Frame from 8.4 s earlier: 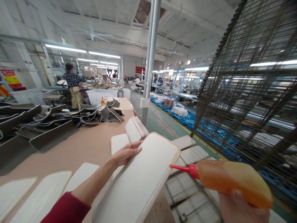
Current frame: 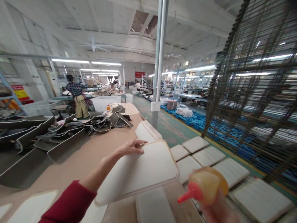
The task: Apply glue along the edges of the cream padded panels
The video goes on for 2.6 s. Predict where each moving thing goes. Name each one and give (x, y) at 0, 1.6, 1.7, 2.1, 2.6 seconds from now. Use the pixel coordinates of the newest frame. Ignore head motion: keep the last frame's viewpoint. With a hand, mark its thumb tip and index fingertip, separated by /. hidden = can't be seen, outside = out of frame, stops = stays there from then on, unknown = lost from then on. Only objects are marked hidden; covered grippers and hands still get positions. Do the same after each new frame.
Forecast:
glue squeeze bottle with red nozzle: (207, 186) (236, 183) (237, 185) (235, 186) (230, 183)
cream padded panel: (141, 172) (131, 189) (130, 189) (132, 188) (136, 187)
left hand: (145, 153)/(148, 148) (136, 164)/(145, 157) (135, 162)/(144, 156) (137, 162)/(145, 156) (141, 161)/(147, 153)
right hand: (221, 184)/(209, 172) (240, 193)/(240, 172) (239, 193)/(241, 174) (241, 191)/(240, 172) (231, 187)/(239, 176)

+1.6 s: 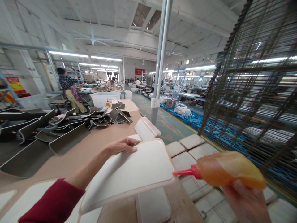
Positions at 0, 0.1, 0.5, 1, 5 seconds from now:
glue squeeze bottle with red nozzle: (225, 169) (226, 170) (223, 170) (219, 168) (204, 166)
cream padded panel: (132, 173) (132, 174) (133, 174) (136, 173) (149, 165)
left hand: (137, 152)/(146, 147) (137, 151)/(145, 147) (137, 151)/(145, 147) (141, 151)/(147, 145) (146, 139)/(146, 139)
right hand: (227, 176)/(230, 160) (226, 176)/(230, 162) (228, 173)/(229, 159) (220, 171)/(227, 162) (209, 167)/(201, 158)

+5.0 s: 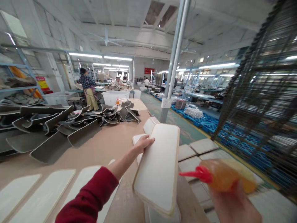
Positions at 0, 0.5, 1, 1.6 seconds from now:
glue squeeze bottle with red nozzle: (225, 175) (227, 160) (212, 187) (233, 178)
cream padded panel: (159, 166) (169, 168) (167, 165) (174, 167)
left hand: (157, 139)/(156, 139) (165, 142)/(166, 142) (163, 144)/(167, 137) (173, 145)/(178, 137)
right hand: (233, 178)/(221, 166) (231, 162)/(242, 155) (220, 194)/(226, 177) (232, 182)/(249, 174)

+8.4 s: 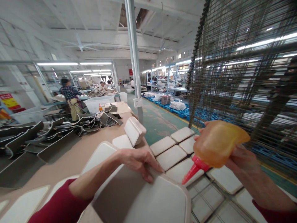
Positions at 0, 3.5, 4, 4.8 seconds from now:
glue squeeze bottle with red nozzle: (217, 144) hidden hidden (195, 153)
cream padded panel: (144, 198) (125, 181) (124, 177) (129, 175)
left hand: (154, 192)/(166, 178) (131, 157)/(142, 153) (131, 150)/(139, 143) (130, 148)/(135, 141)

